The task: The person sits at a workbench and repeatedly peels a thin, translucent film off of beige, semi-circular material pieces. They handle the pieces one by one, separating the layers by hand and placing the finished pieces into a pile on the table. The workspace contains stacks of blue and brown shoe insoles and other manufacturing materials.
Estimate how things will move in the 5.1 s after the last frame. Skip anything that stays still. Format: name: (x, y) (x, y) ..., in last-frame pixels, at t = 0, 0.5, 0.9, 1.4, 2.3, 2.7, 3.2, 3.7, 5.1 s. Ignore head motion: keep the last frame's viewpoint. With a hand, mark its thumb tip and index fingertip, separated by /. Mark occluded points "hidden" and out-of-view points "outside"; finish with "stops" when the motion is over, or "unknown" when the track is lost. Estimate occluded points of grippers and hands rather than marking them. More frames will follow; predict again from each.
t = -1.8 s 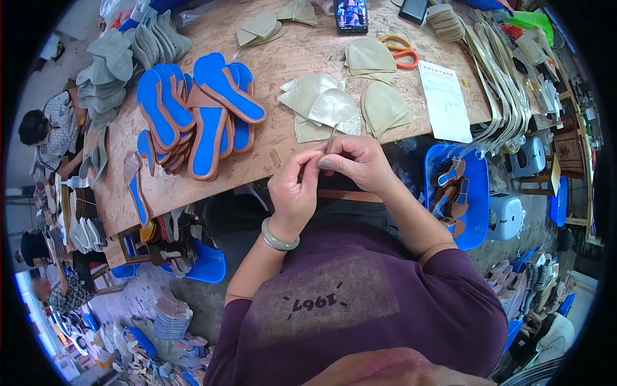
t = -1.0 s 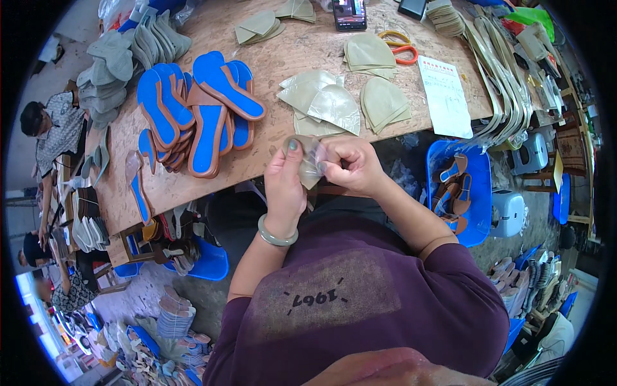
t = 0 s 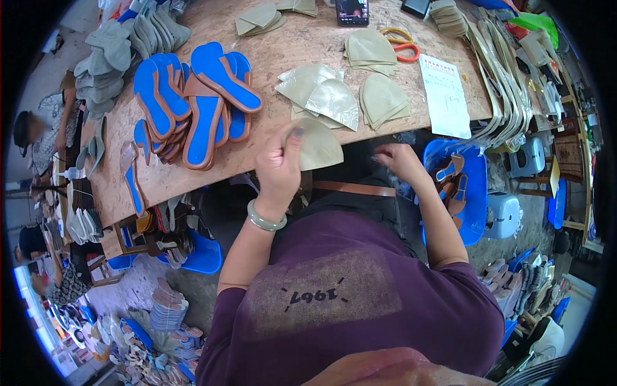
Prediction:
beige semi-circular piece: (314, 145) (368, 82) (412, 50) (370, 47) stops
beige semi-circular piece with brown back: (333, 101) (333, 101) (333, 101) (333, 101) (308, 130) (300, 130) (302, 131) (299, 132) (280, 133)
left hand: (299, 130)/(299, 122) (310, 133)/(314, 129) (295, 128)/(299, 123) (295, 130)/(299, 125) (291, 129)/(290, 112) (293, 134)/(294, 113) (295, 140)/(299, 115) (295, 137)/(296, 116) (264, 124)/(280, 115)
right hand: (378, 156)/(379, 151) (387, 88)/(382, 85) (433, 59)/(427, 54) (393, 43)/(395, 39) (316, 116)/(314, 103) (305, 127)/(301, 122) (308, 124)/(301, 126) (306, 127)/(298, 127) (302, 137)/(298, 135)

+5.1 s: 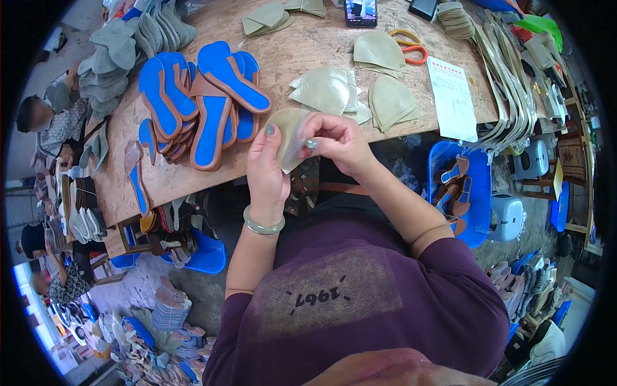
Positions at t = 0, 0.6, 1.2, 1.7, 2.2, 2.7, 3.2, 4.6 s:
beige semi-circular piece with brown back: (289, 135) (282, 139) (347, 165) (323, 130) (319, 116) (321, 117) (330, 140) (309, 145)
beige semi-circular piece with brown back: hidden hidden (347, 162) (325, 126) (319, 114) (323, 115) (333, 135) (311, 144)
thin translucent film: (303, 137) (318, 160) hidden hidden hidden hidden hidden hidden
left hand: (272, 126)/(289, 118) (244, 127)/(247, 123) (334, 147)/(330, 134) (319, 150)/(315, 125) (314, 150)/(317, 124) (315, 152)/(318, 126) (315, 148)/(319, 135) (284, 142)/(288, 129)
right hand: (311, 140)/(307, 138) (336, 170)/(349, 186) (363, 155)/(357, 142) (325, 137)/(323, 133) (329, 136)/(321, 132) (328, 138)/(323, 137) (331, 148)/(330, 147) (356, 149)/(369, 154)

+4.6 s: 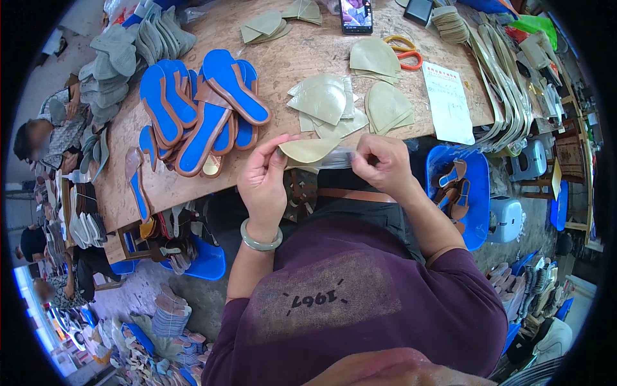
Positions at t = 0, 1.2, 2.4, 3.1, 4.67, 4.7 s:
beige semi-circular piece with brown back: (307, 152) hidden (321, 159) (308, 144) (372, 56) (372, 56)
beige semi-circular piece with brown back: (308, 151) (312, 174) (326, 157) (395, 92) (386, 103) (386, 103)
left hand: (283, 149)/(286, 136) (302, 144)/(295, 125) (317, 165)/(315, 154) (283, 140)/(284, 136) (307, 364)/(309, 366) (305, 363)/(307, 368)
right hand: (353, 155)/(366, 160) (328, 184)/(323, 167) (325, 168)/(329, 162) (410, 94)/(410, 91) (332, 103)/(327, 83) (332, 102)/(326, 86)

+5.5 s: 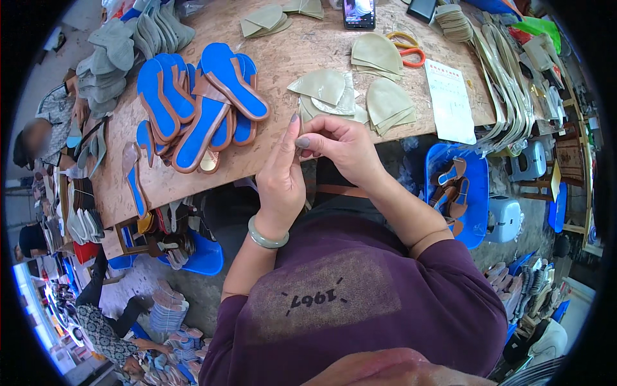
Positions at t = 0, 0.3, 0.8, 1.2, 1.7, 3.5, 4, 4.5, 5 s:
beige semi-circular piece with brown back: (300, 135) (305, 135) (307, 136) (310, 137) (318, 141) (304, 143) (282, 153) (279, 135) (332, 160)
thin translucent film: hidden hidden hidden hidden hidden (321, 140) (304, 153) (365, 163) hidden
left hand: (294, 151)/(296, 117) (297, 150)/(300, 116) (293, 152)/(304, 118) (296, 154)/(306, 119) (303, 156)/(315, 121) (279, 138)/(289, 127) (270, 135)/(280, 121) (260, 125)/(281, 117) (307, 142)/(342, 141)
right hand: (303, 138)/(298, 136) (312, 137)/(304, 139) (316, 140)/(308, 141) (316, 142)/(311, 144) (323, 142)/(316, 144) (327, 135)/(334, 153) (314, 161)/(331, 166) (375, 168)/(384, 172) (341, 178)/(338, 157)

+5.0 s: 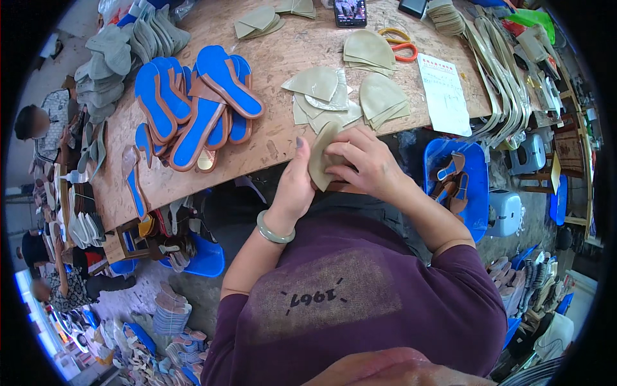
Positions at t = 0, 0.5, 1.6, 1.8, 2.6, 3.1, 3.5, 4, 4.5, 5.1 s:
beige semi-circular piece with brown back: (325, 154) (318, 145) (331, 174) (338, 176) (382, 100) stops
beige semi-circular piece with brown back: hidden hidden (325, 172) (322, 163) (318, 165) (326, 194) (328, 157) (315, 122) (321, 128) (305, 153)
left hand: (300, 138)/(335, 137) (300, 141)/(322, 139) (315, 159)/(325, 154) (313, 157)/(316, 154) (294, 157)/(297, 152) (325, 161)/(334, 149) (302, 153)/(307, 137) (303, 150)/(305, 123) (307, 150)/(311, 126) (288, 142)/(297, 135)
right hand: (336, 173)/(332, 152) (334, 163)/(326, 144) (329, 183)/(324, 144) (336, 184)/(333, 158) (379, 103)/(370, 71) (327, 178)/(317, 166) (321, 137)/(318, 127) (318, 135)/(309, 132) (321, 137)/(315, 138) (317, 154)/(316, 150)

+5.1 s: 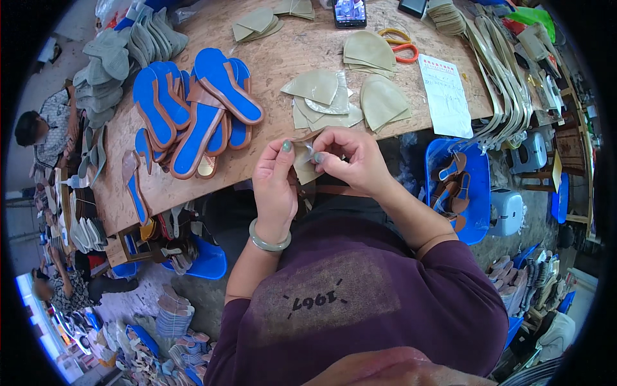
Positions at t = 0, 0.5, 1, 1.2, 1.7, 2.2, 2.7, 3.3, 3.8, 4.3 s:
beige semi-circular piece with brown back: (306, 159) (301, 158) (300, 158) (304, 158) (284, 152) (360, 99) (396, 29) (373, 48) stops
beige semi-circular piece: (312, 86) (312, 86) (312, 86) (312, 86) (312, 86) (312, 86) (312, 86) (312, 86) (307, 86) (310, 65)
thin translucent film: (310, 152) (309, 155) (320, 167) (332, 173) (386, 152) hidden hidden hidden hidden hidden
left hand: (288, 148)/(298, 140) (290, 148)/(299, 130) (275, 142)/(286, 131) (278, 143)/(286, 131) (261, 139)/(263, 129) (318, 146)/(316, 132) (332, 348)/(323, 366) (337, 351)/(334, 367) (336, 348)/(330, 368) (299, 151)/(349, 153)
right hand: (318, 159)/(317, 156) (313, 169)/(314, 164) (328, 166)/(344, 177) (347, 171)/(362, 183) (385, 158)/(394, 162) (379, 99)/(373, 91) (413, 35)/(409, 30) (380, 47)/(385, 33) (322, 100)/(323, 75) (335, 91)/(329, 77)

